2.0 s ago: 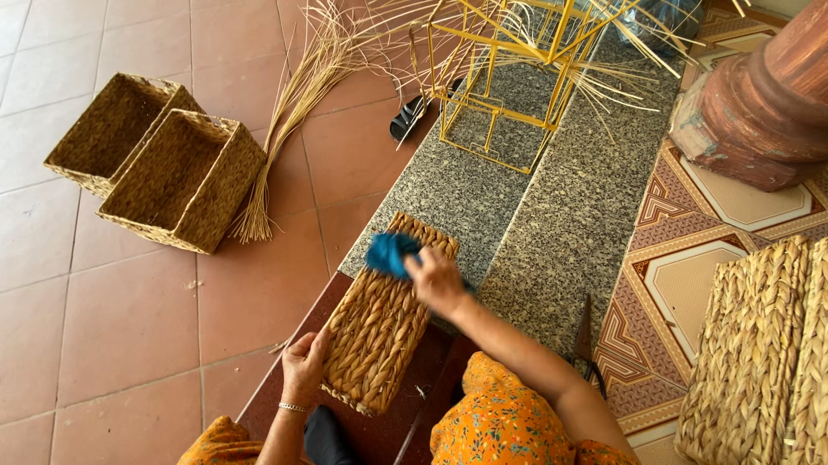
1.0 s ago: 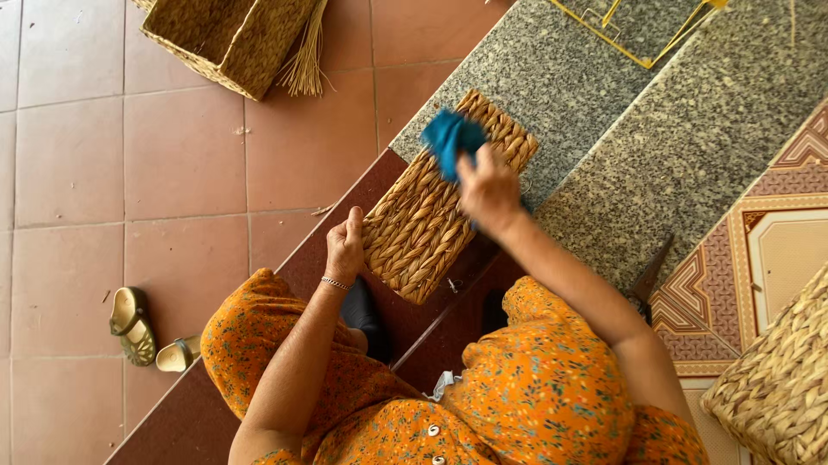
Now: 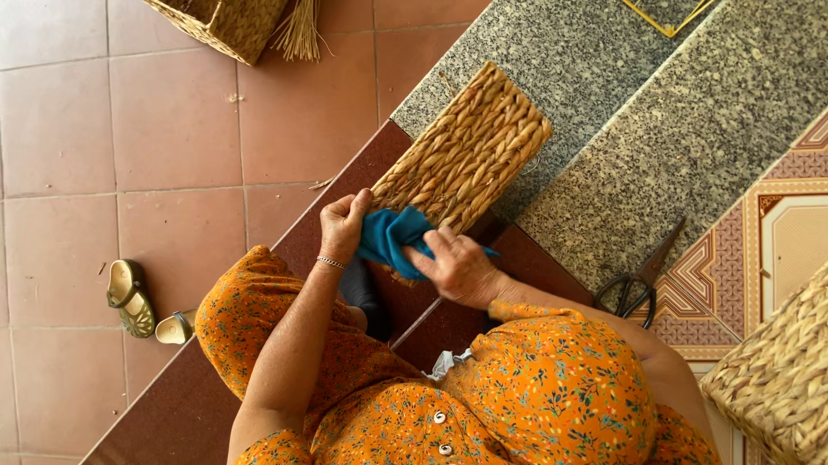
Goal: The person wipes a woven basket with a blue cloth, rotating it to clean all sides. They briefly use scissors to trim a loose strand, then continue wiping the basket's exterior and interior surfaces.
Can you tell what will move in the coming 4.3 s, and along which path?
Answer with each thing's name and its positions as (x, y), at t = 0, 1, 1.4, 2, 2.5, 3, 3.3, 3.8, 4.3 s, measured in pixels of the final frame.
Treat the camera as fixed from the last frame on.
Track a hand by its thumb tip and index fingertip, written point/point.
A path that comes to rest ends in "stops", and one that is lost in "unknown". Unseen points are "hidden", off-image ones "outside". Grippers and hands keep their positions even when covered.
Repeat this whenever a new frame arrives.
woven rectangular basket: (453, 165) (415, 178) (412, 181) (409, 177) (403, 178) (412, 170) (402, 180) (407, 174) (405, 169)
blue cloth: (395, 239) (484, 114) (478, 117) (429, 164) (489, 104) (377, 250) (475, 112) (397, 211) (375, 226)
left hand: (365, 192)/(371, 208) (429, 262)/(414, 215) (425, 259)/(419, 220) (355, 236)/(304, 225) (349, 239)/(306, 229) (337, 236)/(303, 225) (339, 238)/(306, 227) (335, 234)/(304, 222) (334, 232)/(303, 218)
right hand: (427, 263)/(408, 248) (491, 144)/(490, 115) (488, 147)/(484, 119) (447, 191)/(441, 180) (498, 130)/(496, 118) (412, 265)/(397, 254) (475, 148)/(475, 121) (435, 227)/(419, 211) (406, 240)/(396, 227)

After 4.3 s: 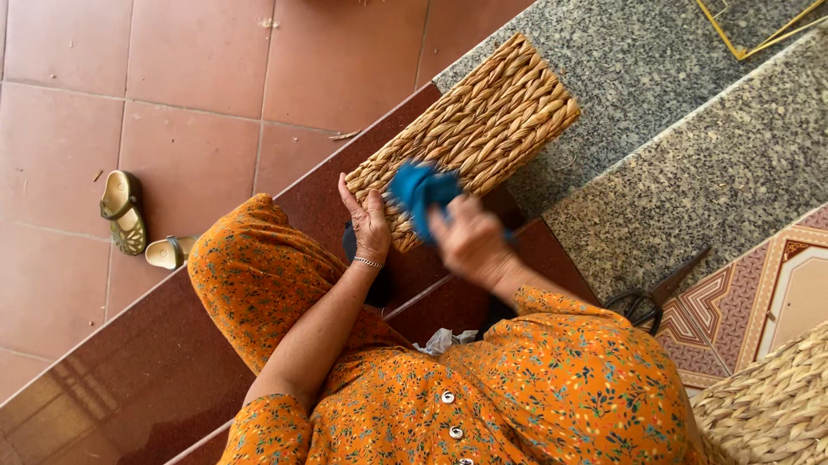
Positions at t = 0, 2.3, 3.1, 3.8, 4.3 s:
woven rectangular basket: (462, 139) (468, 163) (469, 146) (483, 167) (476, 153)
blue cloth: (423, 195) (423, 237) (422, 226) (433, 237) (546, 174)
left hand: (373, 193)/(342, 173) outside (384, 185)/(365, 174) (398, 190)/(399, 201) (410, 175)/(423, 183)
right hand: (452, 215)/(444, 199) (449, 270)/(431, 244) (458, 244)/(446, 233) (460, 264)/(442, 245) (544, 192)/(552, 181)

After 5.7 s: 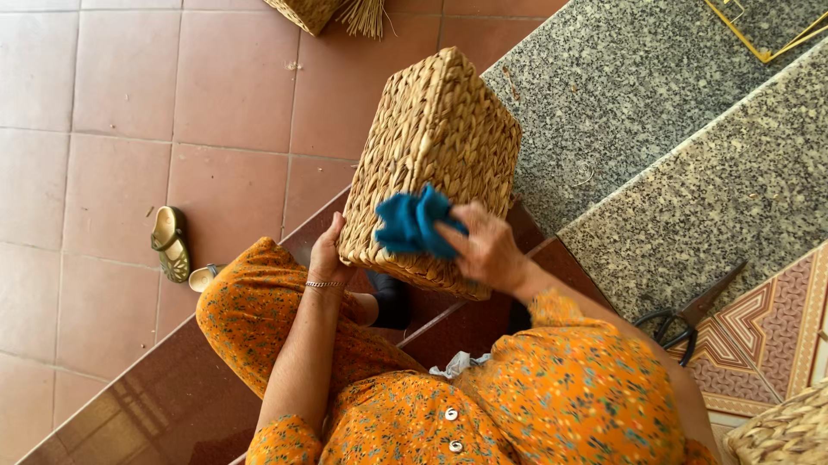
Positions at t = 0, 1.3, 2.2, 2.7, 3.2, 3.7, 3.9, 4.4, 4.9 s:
woven rectangular basket: (433, 168) (415, 165) (445, 200) (425, 213) (425, 203) (423, 191) (421, 162) stops
blue cloth: (417, 223) (422, 211) (513, 234) (468, 176) (389, 269) (415, 167) (388, 228) (382, 103) (392, 200)
left hand: (338, 211)/(365, 206) (332, 213)/(355, 207) (364, 150)/(392, 143) (361, 154)/(389, 168) (353, 153)/(380, 160) (371, 167)/(399, 180) (356, 138)/(383, 154) (355, 139)/(382, 152) (369, 148)/(386, 162)
right hand: (460, 242)/(439, 220) (450, 253)/(442, 220) (504, 238)/(516, 220) (461, 225)/(473, 191) (429, 293)/(405, 274) (430, 206)/(415, 180) (411, 260)/(395, 240) (421, 133)/(399, 107) (428, 215)/(410, 193)

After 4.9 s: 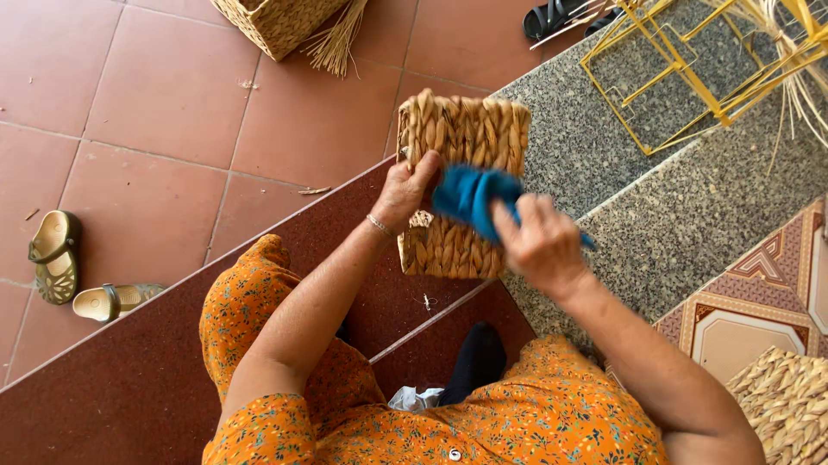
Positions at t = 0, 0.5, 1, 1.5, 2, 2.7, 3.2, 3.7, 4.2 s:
woven rectangular basket: (462, 183) (467, 185) (450, 158) (446, 176) (442, 175) (433, 198) (430, 202) (431, 206) (433, 211)
blue cloth: (476, 199) (517, 110) (460, 197) (467, 145) (464, 99) (437, 146) (438, 246) (432, 251) (440, 133)
left hand: (435, 158)/(440, 176) (461, 234)/(460, 249) (416, 186)/(432, 212) (433, 143)/(443, 152) (416, 176)/(418, 204) (397, 207)/(413, 209) (394, 223)/(420, 235) (390, 226)/(420, 235) (394, 232)/(419, 236)
right hand: (510, 214)/(498, 192) (525, 151)/(531, 109) (496, 216)/(482, 196) (496, 185)/(495, 146) (479, 150)/(482, 116) (461, 171)/(451, 142) (478, 250)/(455, 236) (461, 267)/(441, 250) (456, 153)/(457, 134)

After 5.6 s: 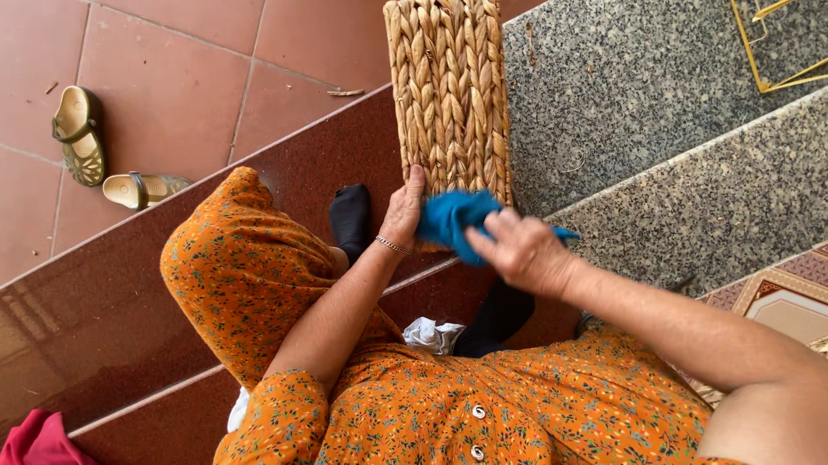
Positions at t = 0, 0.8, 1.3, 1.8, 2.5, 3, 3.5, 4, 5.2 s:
woven rectangular basket: (449, 119) (448, 124) (453, 130) (455, 115) (467, 152) (463, 162) (450, 171) (460, 168) (440, 173)
blue cloth: (458, 223) (448, 208) (445, 34) (468, 219) (520, 174) (490, 90) (435, 205) (443, 167) (537, 98)
left hand: (414, 171)/(439, 182) (403, 168)/(440, 181) (421, 200)/(432, 222) (423, 188)/(435, 210) (375, 197)/(395, 198) (360, 229)/(397, 216) (325, 205)/(362, 187) (330, 200)/(365, 189) (324, 192)/(357, 181)
right hand: (495, 246)/(473, 228) (481, 226)/(455, 209) (488, 58)/(463, 29) (502, 248)/(479, 223) (535, 218)/(539, 182) (532, 106)/(511, 99) (484, 206)/(460, 198) (485, 193)/(465, 185) (545, 112)/(544, 116)

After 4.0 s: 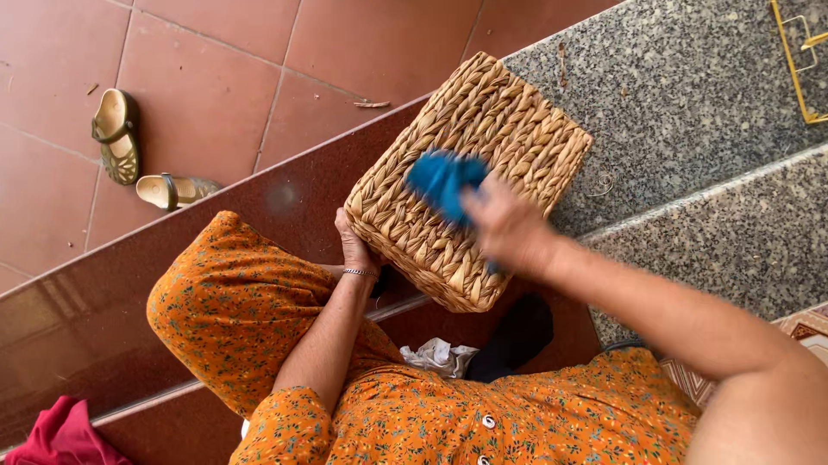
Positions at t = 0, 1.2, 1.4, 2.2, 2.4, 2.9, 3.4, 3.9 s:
woven rectangular basket: (468, 181) (447, 187) (445, 188) (470, 143) (476, 143) (471, 139) (491, 164) (499, 171)
blue cloth: (446, 185) (549, 112) (544, 137) (495, 167) (480, 167) (466, 161) (469, 98) (504, 230)
left hand: (337, 212)/(374, 201) (331, 205)/(365, 193) (334, 195)/(369, 185) (428, 154)/(442, 161) (433, 150)/(444, 160) (412, 137)/(437, 160) (439, 148)/(460, 171) (468, 153)/(482, 161)
right hand: (489, 212)/(469, 203) (557, 127)/(556, 130) (546, 164)/(548, 141) (549, 213)/(519, 175) (542, 194)/(503, 163) (507, 210)/(478, 171) (516, 128)/(500, 96) (531, 269)/(506, 224)

